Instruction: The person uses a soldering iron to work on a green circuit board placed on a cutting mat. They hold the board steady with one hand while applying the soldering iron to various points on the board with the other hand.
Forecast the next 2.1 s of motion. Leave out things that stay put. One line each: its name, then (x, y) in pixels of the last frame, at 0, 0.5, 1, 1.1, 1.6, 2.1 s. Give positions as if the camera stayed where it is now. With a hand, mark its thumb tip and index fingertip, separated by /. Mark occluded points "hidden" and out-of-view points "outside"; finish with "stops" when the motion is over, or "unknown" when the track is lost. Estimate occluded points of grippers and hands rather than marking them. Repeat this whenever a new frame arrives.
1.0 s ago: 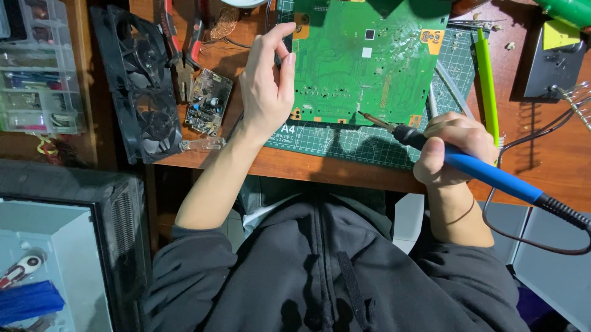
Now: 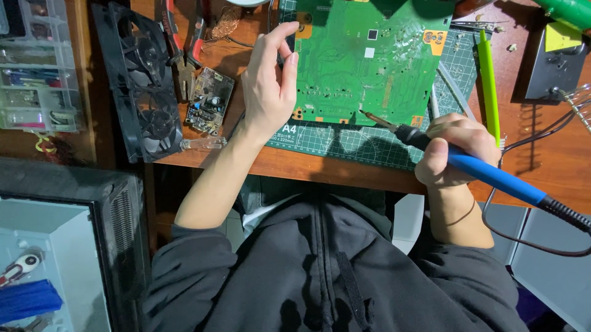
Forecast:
blue-handled soldering iron: (473, 166) (472, 166) (474, 179) (474, 179) (471, 175) (469, 173)
right hand: (435, 140)/(438, 136) (434, 142)/(439, 137) (438, 152)/(438, 149) (437, 151)/(437, 149) (431, 147)/(433, 147) (429, 146)/(432, 146)

